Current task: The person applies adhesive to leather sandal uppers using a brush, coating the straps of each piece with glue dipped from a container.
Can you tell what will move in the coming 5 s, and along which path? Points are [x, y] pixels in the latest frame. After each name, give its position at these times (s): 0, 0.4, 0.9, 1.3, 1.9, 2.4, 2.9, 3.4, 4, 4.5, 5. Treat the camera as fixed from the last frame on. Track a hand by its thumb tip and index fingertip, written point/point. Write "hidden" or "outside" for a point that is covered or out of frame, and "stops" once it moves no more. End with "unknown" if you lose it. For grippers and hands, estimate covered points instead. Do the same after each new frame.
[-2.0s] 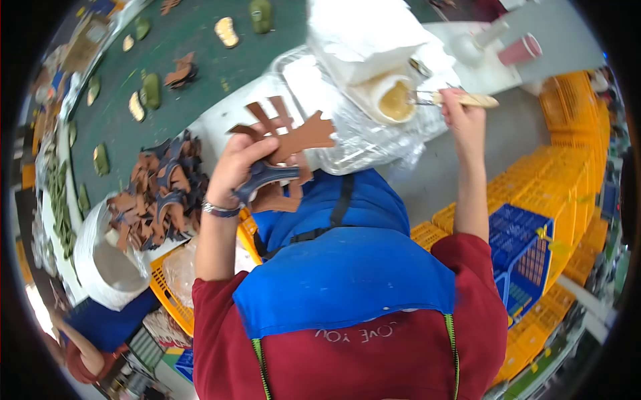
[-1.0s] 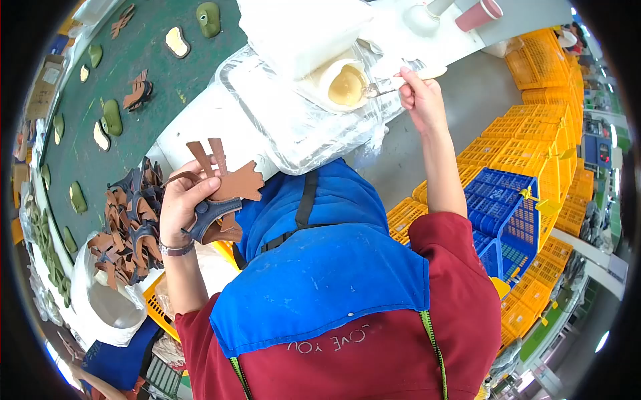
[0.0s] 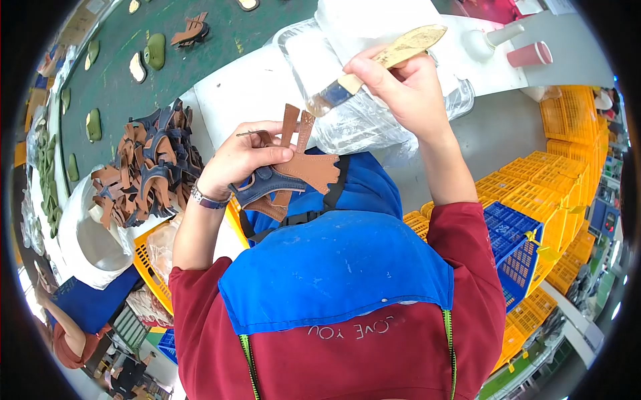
wooden-handled glue brush: [373, 68] [361, 64] [372, 43] [311, 60] [318, 46] [318, 91] [340, 62] [346, 72] [354, 71] [351, 73] [355, 69]
brown and navy leather sandal upper: [288, 170] [286, 172] [278, 173] [282, 187] [278, 188] [266, 151] [266, 149] [256, 137] [250, 124] [244, 125] [240, 129]
left hand: [290, 155]/[299, 132] [287, 144]/[299, 127] [260, 124]/[279, 129] [277, 137]/[295, 139] [275, 140]/[292, 138] [260, 130]/[275, 127] [262, 140]/[276, 110] [243, 136]/[259, 98] [240, 122]/[259, 108] [229, 123]/[257, 112] [224, 123]/[259, 115]
right hand: [351, 71]/[347, 71] [340, 62]/[336, 66] [359, 32]/[349, 37] [289, 74]/[295, 74] [294, 51]/[296, 53] [291, 100]/[290, 74] [324, 48]/[317, 59] [327, 63]/[329, 72] [352, 71]/[340, 67] [338, 81]/[327, 80] [345, 74]/[333, 74]

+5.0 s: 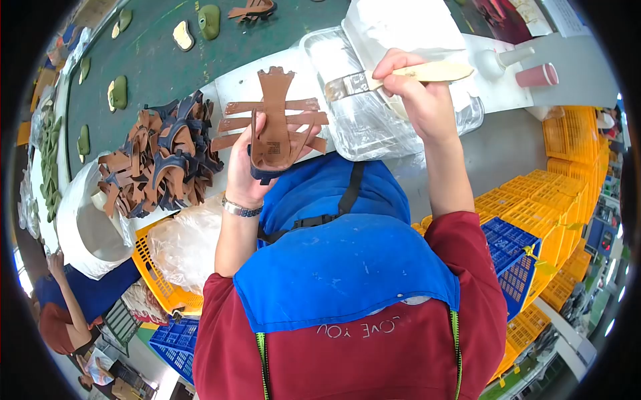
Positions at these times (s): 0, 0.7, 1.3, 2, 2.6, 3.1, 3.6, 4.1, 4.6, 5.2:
wooden-handled glue brush: [397, 79] [382, 107] [396, 90] [381, 96] [397, 74] [340, 90] [304, 112] [353, 80] [343, 86] [344, 82]
brown and navy leather sandal upper: [272, 124] [268, 126] [259, 122] [259, 121] [259, 117] [266, 101] [235, 92] [231, 85] [233, 80] [231, 79]
left hand: [257, 116]/[293, 113] [254, 116]/[289, 115] [237, 121]/[269, 105] [242, 120]/[262, 109] [264, 133]/[257, 116] [249, 108]/[289, 103] [271, 117]/[266, 107] [266, 109]/[245, 94] stops
right hand: [387, 83]/[376, 81] [370, 109]/[361, 111] [382, 93]/[374, 92] [371, 102]/[359, 101] [380, 74]/[367, 67] [316, 99]/[313, 78] [294, 119]/[286, 103] [357, 71]/[336, 74] [340, 77]/[326, 83] [345, 71]/[331, 76]

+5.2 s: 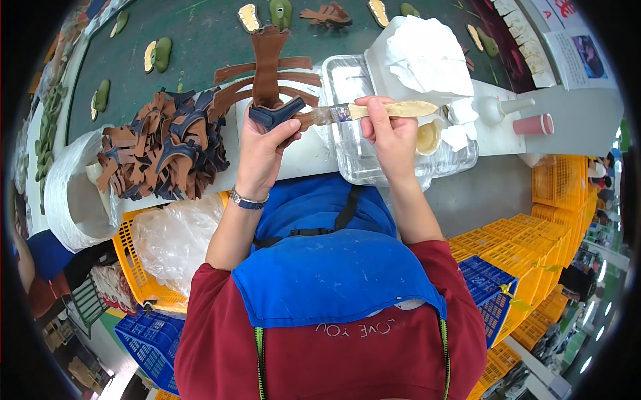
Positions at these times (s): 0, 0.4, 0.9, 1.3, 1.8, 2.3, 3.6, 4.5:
wooden-handled glue brush: [369, 111] [419, 111] [429, 100] [421, 67] [376, 69] [414, 57] [373, 98] [378, 101]
brown and navy leather sandal upper: [267, 84] [279, 102] [246, 93] [294, 161] [296, 163] [285, 137] [226, 55] [226, 55]
brown and navy leather sandal upper: hidden hidden hidden hidden hidden hidden [102, 167] [123, 155]
left hand: [297, 120]/[280, 102] [281, 121]/[257, 87] [216, 85]/[211, 74] [276, 105]/[289, 120] [290, 107]/[297, 129] [257, 90]/[265, 99] [128, 158]/[117, 149] [112, 125]/[112, 121]
right hand: [372, 101]/[358, 103] [429, 102]/[409, 99] [446, 97]/[423, 91] [439, 51]/[408, 53] [360, 65]/[349, 64] [405, 46]/[387, 49] [383, 85]/[369, 89] [391, 87]/[375, 90]

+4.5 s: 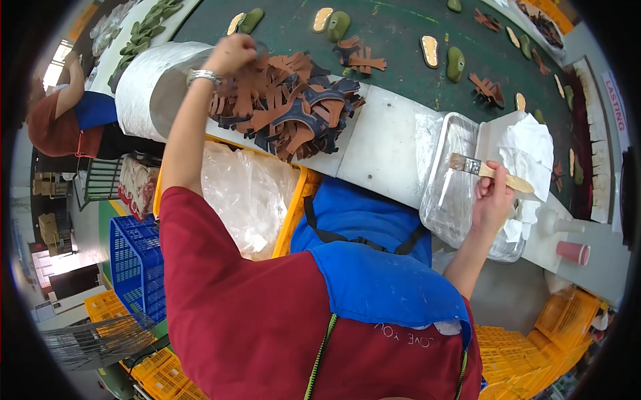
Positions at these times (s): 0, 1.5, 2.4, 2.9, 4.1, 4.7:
wooden-handled glue brush: [489, 172] [500, 185] [524, 237] [506, 241] [501, 196] [510, 196]
brown and navy leather sandal upper: [245, 82] [415, 177] [422, 185] [418, 190] [416, 221] [416, 225]
left hand: [252, 50]/[252, 47] [428, 162]/[427, 162] [435, 177]/[439, 169] [432, 183]/[433, 175] [436, 208]/[437, 209] [440, 214]/[438, 217]
right hand: [502, 167]/[490, 163] [495, 174]/[498, 156] [525, 227]/[518, 232] [513, 232]/[504, 237] [494, 190]/[490, 188] [498, 189]/[494, 186]

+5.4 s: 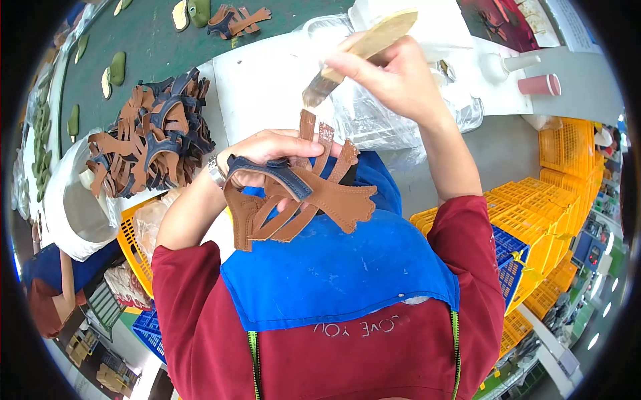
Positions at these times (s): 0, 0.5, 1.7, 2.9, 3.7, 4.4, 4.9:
wooden-handled glue brush: [356, 58] [354, 67] [405, 46] [403, 70] [381, 89] [344, 68] [347, 61]
brown and navy leather sandal upper: [301, 188] [291, 135] [288, 128] [259, 110] [247, 111] [265, 78] [268, 39]
left hand: [314, 142]/[337, 154] [286, 114]/[306, 112] [279, 118]/[291, 103] [250, 104]/[275, 82] [238, 103]/[261, 69] [248, 71]/[287, 59] [276, 81]/[278, 67]
right hand: [332, 61]/[332, 60] [329, 77]/[334, 46] [407, 27]/[389, 33] [386, 72]/[376, 70] [366, 92]/[358, 92] [325, 75]/[326, 59] [328, 66]/[338, 56]

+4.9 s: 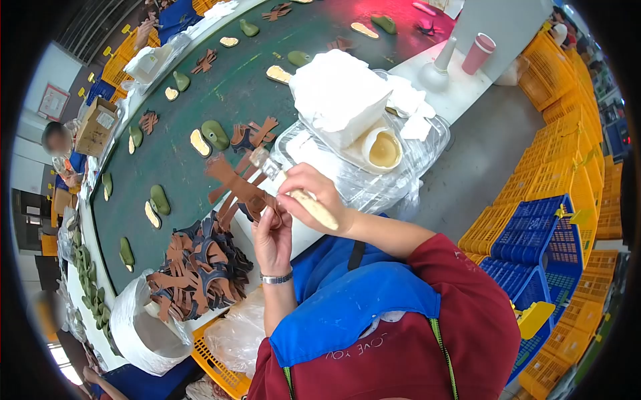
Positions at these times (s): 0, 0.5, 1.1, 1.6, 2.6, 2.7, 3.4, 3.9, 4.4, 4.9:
wooden-handled glue brush: [292, 188] [321, 168] [318, 177] [333, 155] [272, 171] [272, 169] [314, 137] [325, 155] [321, 173] [316, 178]
brown and navy leather sandal upper: [245, 192] [232, 189] [238, 191] [244, 191] [289, 259] [289, 258] [207, 192] [174, 217] stops
left hand: [267, 211]/[265, 199] [258, 202]/[244, 197] [270, 209]/[251, 200] [266, 212]/[254, 198] [249, 227]/[266, 226] [249, 227]/[266, 226] [173, 202]/[181, 204] [227, 399]/[252, 360] outside outside
right hand: [285, 197]/[285, 190] [316, 167]/[312, 168] [305, 180]/[302, 183] [325, 153]/[320, 147] [262, 186]/[262, 182] [261, 181]/[262, 177] [304, 132]/[303, 134] [319, 150]/[318, 151] [317, 166]/[315, 168] [312, 170]/[309, 171]

